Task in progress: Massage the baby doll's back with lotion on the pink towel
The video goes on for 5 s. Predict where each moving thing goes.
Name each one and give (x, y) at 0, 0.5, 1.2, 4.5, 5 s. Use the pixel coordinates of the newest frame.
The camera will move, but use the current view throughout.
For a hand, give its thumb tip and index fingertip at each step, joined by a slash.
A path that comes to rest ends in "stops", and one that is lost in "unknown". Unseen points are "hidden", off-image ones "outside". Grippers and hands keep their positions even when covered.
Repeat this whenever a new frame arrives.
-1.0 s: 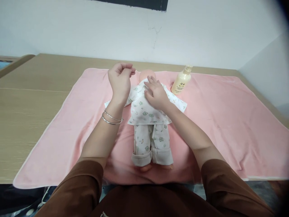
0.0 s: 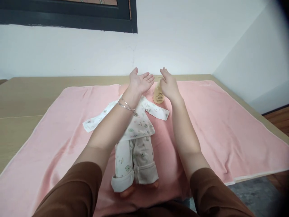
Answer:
left hand: (137, 66)/(147, 72) (140, 78)/(147, 81) (78, 84)/(102, 79) unknown
right hand: (160, 80)/(157, 69) (158, 79)/(157, 78) (157, 81)/(158, 76) unknown

